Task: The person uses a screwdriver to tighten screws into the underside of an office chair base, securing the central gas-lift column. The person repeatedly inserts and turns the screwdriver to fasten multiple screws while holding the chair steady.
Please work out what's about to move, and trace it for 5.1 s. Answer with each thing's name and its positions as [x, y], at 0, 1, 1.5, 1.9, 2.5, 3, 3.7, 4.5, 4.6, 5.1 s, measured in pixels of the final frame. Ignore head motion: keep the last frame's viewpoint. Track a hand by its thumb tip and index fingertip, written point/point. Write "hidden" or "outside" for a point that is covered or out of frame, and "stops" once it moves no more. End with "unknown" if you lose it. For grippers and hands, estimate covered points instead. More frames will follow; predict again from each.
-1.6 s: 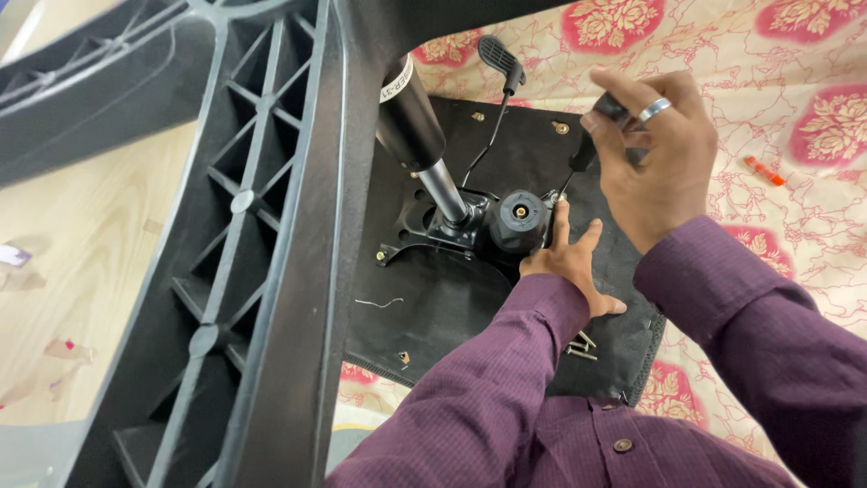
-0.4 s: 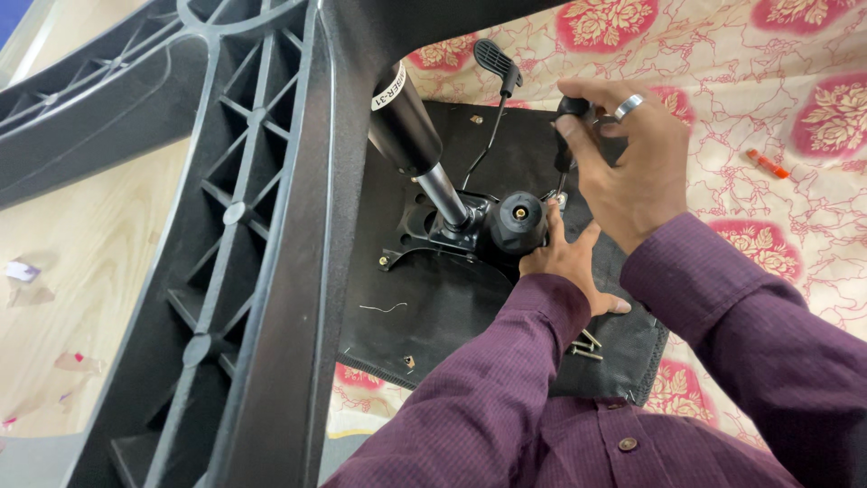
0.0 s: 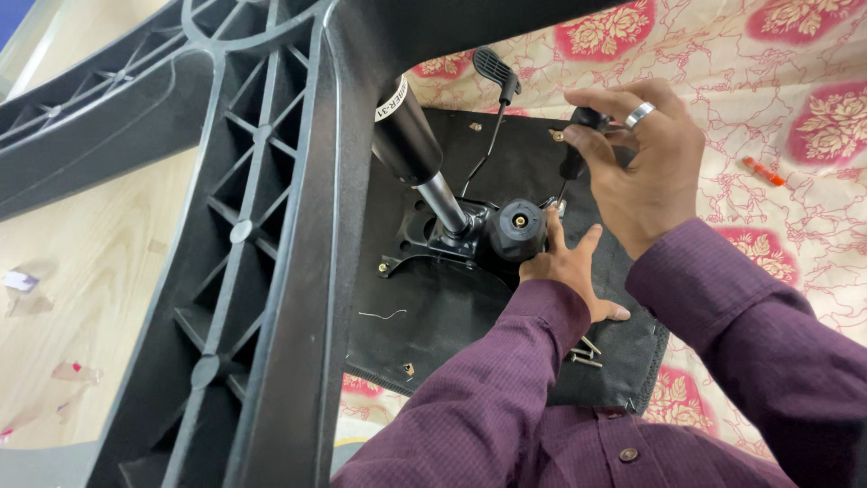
right hand: [569, 132]/[572, 95] [555, 132]/[566, 101] [566, 129]/[589, 96] [587, 122]/[588, 84] [590, 124]/[584, 89] [596, 127]/[610, 74] [583, 112]/[579, 73] [601, 112]/[599, 77] [609, 117]/[607, 70] [600, 116]/[600, 61]

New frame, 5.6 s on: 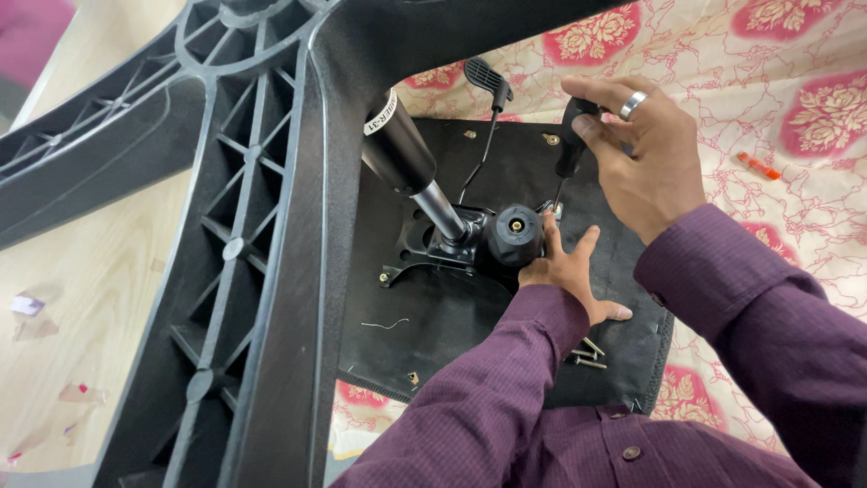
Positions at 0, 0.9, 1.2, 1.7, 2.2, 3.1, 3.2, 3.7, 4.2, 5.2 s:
black-handled screwdriver: [570, 153] [558, 166] [559, 165] [561, 166] [565, 155] [576, 146] [579, 149] [577, 147] [577, 146] [563, 151]
left hand: [625, 316]/[590, 225] [578, 161]/[560, 153] [578, 169]/[562, 159] [582, 159]/[564, 162] [617, 229]/[533, 188] [608, 266]/[554, 212] [609, 265]/[553, 210] [609, 266]/[554, 212] stops
right hand: [576, 123]/[568, 82] [558, 161]/[545, 125] [559, 162]/[549, 124] [559, 157]/[547, 126] [571, 136]/[570, 90] [573, 112]/[581, 78] [572, 114]/[586, 79] [576, 111]/[579, 76] [582, 111]/[581, 75] [553, 129]/[553, 91]

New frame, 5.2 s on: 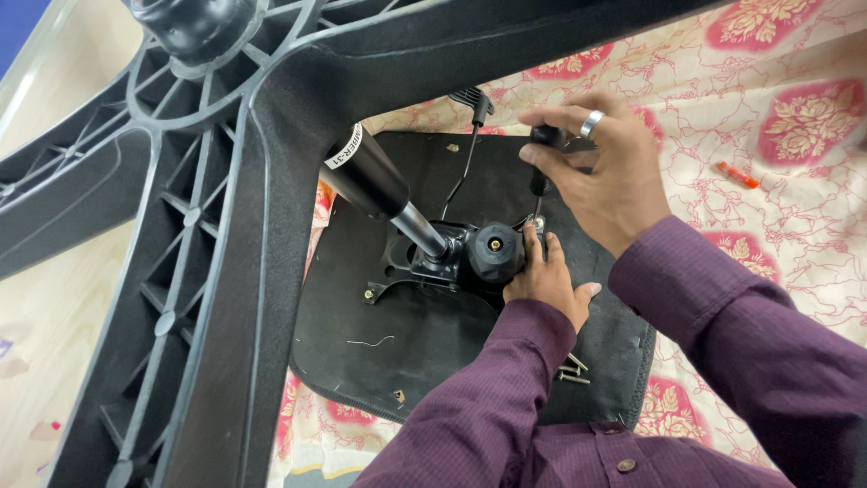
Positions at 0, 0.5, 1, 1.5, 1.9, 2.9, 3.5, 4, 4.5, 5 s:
right hand: [528, 155]/[526, 118] [524, 156]/[526, 118] [513, 161]/[523, 127] [528, 144]/[531, 115] [526, 149]/[531, 115] [529, 147]/[524, 114] [550, 142]/[544, 109] [539, 150]/[532, 113] [526, 154]/[526, 117] [521, 166]/[525, 132]

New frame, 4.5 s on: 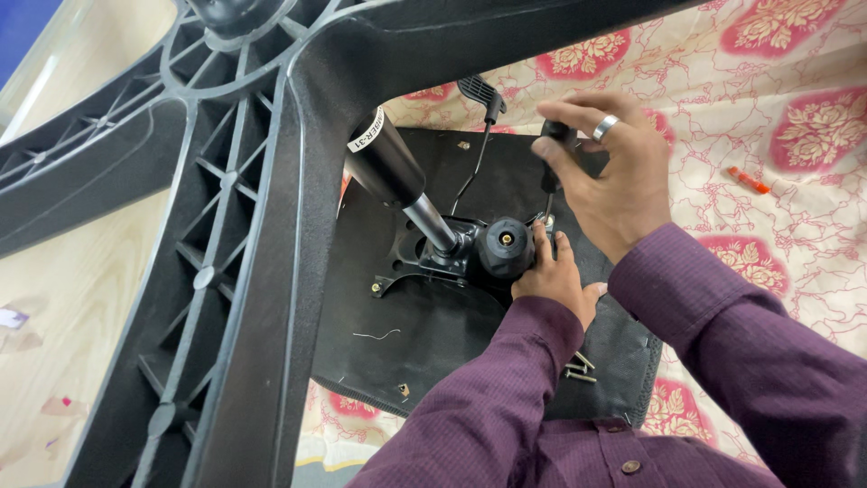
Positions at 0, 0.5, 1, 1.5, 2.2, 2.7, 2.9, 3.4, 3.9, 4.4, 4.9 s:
black-handled screwdriver: [551, 171] [549, 178] [559, 172] [564, 174] [582, 211] [580, 210] [584, 212] [582, 213] [581, 212] [576, 198] [567, 173]
left hand: [602, 289]/[554, 232] [604, 288]/[554, 232] [604, 286]/[554, 229] [602, 288]/[554, 231] [588, 226]/[574, 211] [590, 220]/[571, 213] [589, 223]/[574, 214] [588, 222]/[573, 213] [591, 222]/[571, 212] [590, 205]/[568, 200] [613, 253]/[537, 214]
right hand: [540, 146]/[542, 108] [534, 158]/[539, 124] [549, 157]/[553, 120] [554, 146]/[554, 116] [649, 230]/[629, 175] [731, 192]/[717, 128] [746, 180]/[734, 114] [748, 162]/[740, 94] [689, 149]/[686, 82] [560, 170]/[567, 156] [575, 161]/[582, 119]

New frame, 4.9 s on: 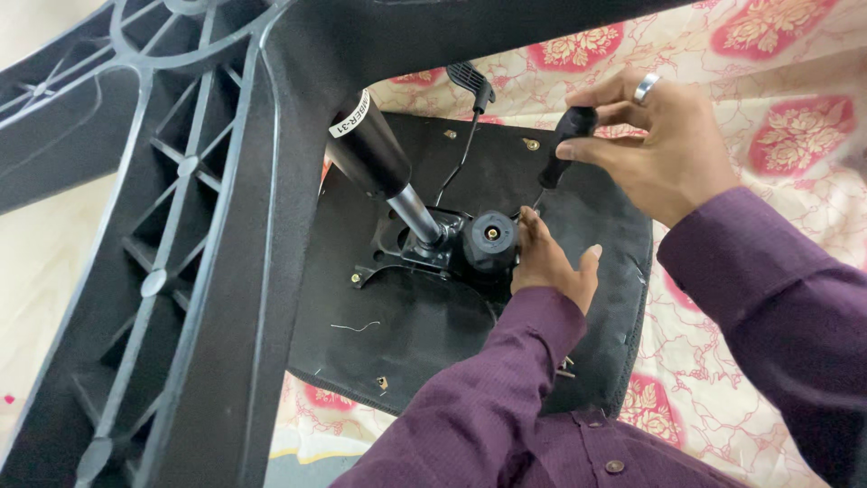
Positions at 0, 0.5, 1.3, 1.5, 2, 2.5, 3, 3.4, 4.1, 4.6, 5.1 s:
black-handled screwdriver: [557, 164] [547, 162] [555, 155] [556, 159] [607, 166] [622, 186] [613, 222] [613, 221] [631, 214] [619, 217] [618, 222]
left hand: [597, 248]/[523, 206] [598, 259]/[509, 200] [597, 262]/[509, 202] [599, 261]/[511, 199] [598, 266]/[509, 201] [598, 265]/[508, 202] [601, 261]/[511, 195] stops
right hand: [565, 152]/[574, 108] [554, 141]/[542, 93] [573, 136]/[561, 80] [559, 142]/[553, 93] [647, 138]/[654, 101] [683, 159]/[690, 141] [670, 209]/[659, 215] [673, 212]/[672, 216] [686, 194]/[687, 200] [667, 198]/[668, 202] [671, 207]/[671, 210]

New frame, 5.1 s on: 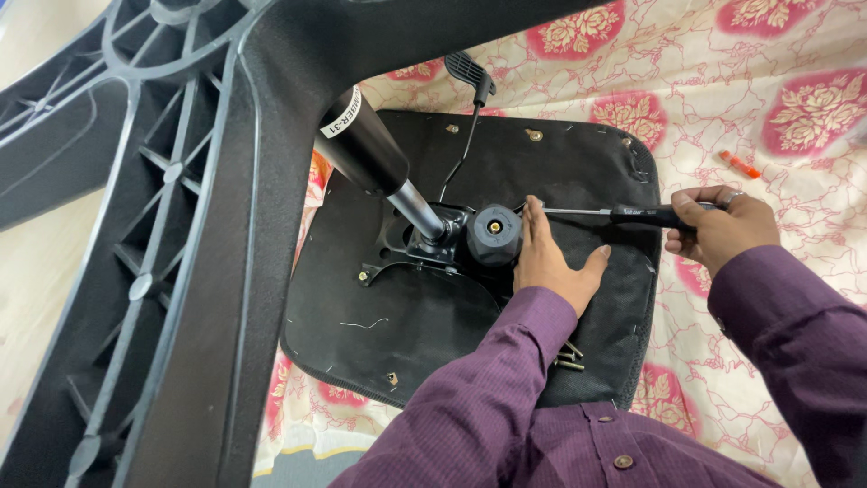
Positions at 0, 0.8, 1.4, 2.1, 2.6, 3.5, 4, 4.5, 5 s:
black-handled screwdriver: [626, 214] [626, 231] [628, 231] [626, 234] [614, 235] [643, 238] [657, 277] [674, 265] [672, 258]
metal screw: [536, 209] [535, 210] [533, 207] [534, 211] [535, 209] [544, 213] [560, 235] [575, 253] [578, 260]
left hand: [607, 250]/[525, 193] [598, 254]/[536, 209] [596, 253]/[533, 206] [591, 263]/[534, 204] [592, 266]/[537, 202] [581, 258]/[548, 201] [565, 263]/[565, 240] [571, 259]/[568, 244] [579, 270]/[569, 245]
right hand: [680, 198]/[681, 201] [684, 220]/[682, 223] [672, 228]/[672, 235] [649, 240]/[657, 239] [631, 255]/[634, 239] [661, 261]/[672, 244] [674, 298]/[682, 280] [698, 290]/[704, 278] [695, 280]/[699, 270]

